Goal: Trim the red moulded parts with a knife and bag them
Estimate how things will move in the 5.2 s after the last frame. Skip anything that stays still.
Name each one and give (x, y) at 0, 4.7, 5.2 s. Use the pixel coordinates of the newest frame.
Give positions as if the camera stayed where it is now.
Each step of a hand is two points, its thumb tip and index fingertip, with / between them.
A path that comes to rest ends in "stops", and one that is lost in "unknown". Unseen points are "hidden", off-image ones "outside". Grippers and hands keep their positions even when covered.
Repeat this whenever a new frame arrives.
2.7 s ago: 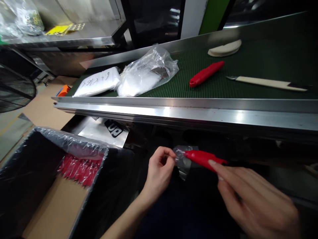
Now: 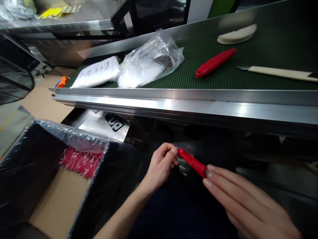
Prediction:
red moulded plastic part: (216, 63) (162, 10) (144, 103)
left hand: (176, 149)/(177, 154) (129, 101)/(123, 71) unknown
right hand: (230, 200)/(206, 186) (197, 35)/(180, 33) (142, 69)/(147, 68)

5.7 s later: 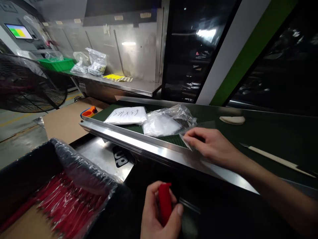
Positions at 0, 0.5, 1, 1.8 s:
red moulded plastic part: (165, 202) (178, 211) (216, 210) (203, 226)
small clear plastic bag: (198, 133) (197, 212) (197, 228) (187, 211)
left hand: (180, 201)/(166, 187) (189, 213)/(180, 203) (182, 218)/(180, 204) (186, 217)/(190, 221)
right hand: (185, 138)/(185, 144) (207, 202)/(203, 207) outside/(243, 231) outside

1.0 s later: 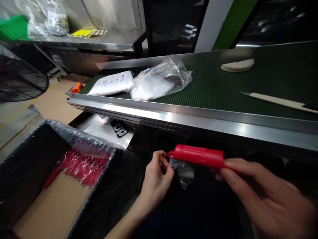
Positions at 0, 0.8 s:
red moulded plastic part: (198, 156) (187, 170)
small clear plastic bag: (183, 171) (174, 161)
left hand: (170, 166)/(169, 157) (173, 165)/(177, 168)
right hand: (224, 178)/(219, 168) (206, 191)/(197, 183)

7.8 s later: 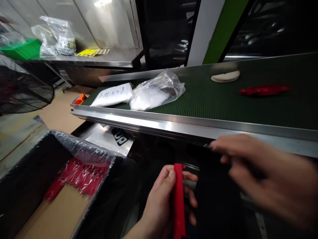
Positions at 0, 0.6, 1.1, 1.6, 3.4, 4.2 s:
cream-handled trimming knife: (215, 147) (191, 170) (191, 173) (192, 175) (209, 187) (210, 179)
red moulded plastic part: (179, 200) (179, 209) (180, 210) (181, 210) (175, 207) (180, 214)
left hand: (173, 168)/(184, 176) (169, 173)/(184, 182) (171, 175)/(186, 185) (173, 176)/(186, 185) (186, 182)/(182, 177) (195, 200)/(194, 196)
right hand: (229, 167)/(207, 153) (210, 189)/(191, 173) (212, 191)/(193, 176) (211, 191)/(193, 176) (223, 203)/(202, 187) (225, 194)/(207, 177)

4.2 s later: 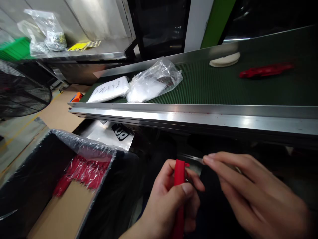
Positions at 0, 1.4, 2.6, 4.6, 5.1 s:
cream-handled trimming knife: (209, 163) (222, 175) (247, 148) hidden hidden
red moulded plastic part: (179, 198) (181, 203) (183, 205) (226, 78) (214, 83)
red moulded plastic part: (266, 70) (266, 70) (266, 70) (266, 70) (277, 60)
left hand: (193, 183)/(192, 180) (188, 182)/(199, 185) (178, 173)/(200, 190) (233, 81)/(234, 66) (281, 68)/(284, 58)
right hand: (224, 176)/(205, 161) (221, 183)/(201, 171) (231, 162)/(228, 145) unknown

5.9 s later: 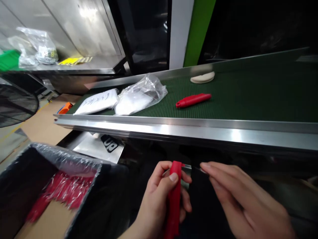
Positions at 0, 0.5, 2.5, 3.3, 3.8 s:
cream-handled trimming knife: (204, 170) (176, 174) hidden (197, 183) (201, 183)
red moulded plastic part: (174, 199) (162, 209) (152, 183) (159, 210) (162, 210)
left hand: (176, 171)/(180, 174) (163, 182)/(170, 182) (147, 156)/(154, 162) (174, 192)/(168, 185) (177, 190)/(170, 185)
right hand: (219, 185)/(204, 171) (191, 188)/(175, 174) unknown

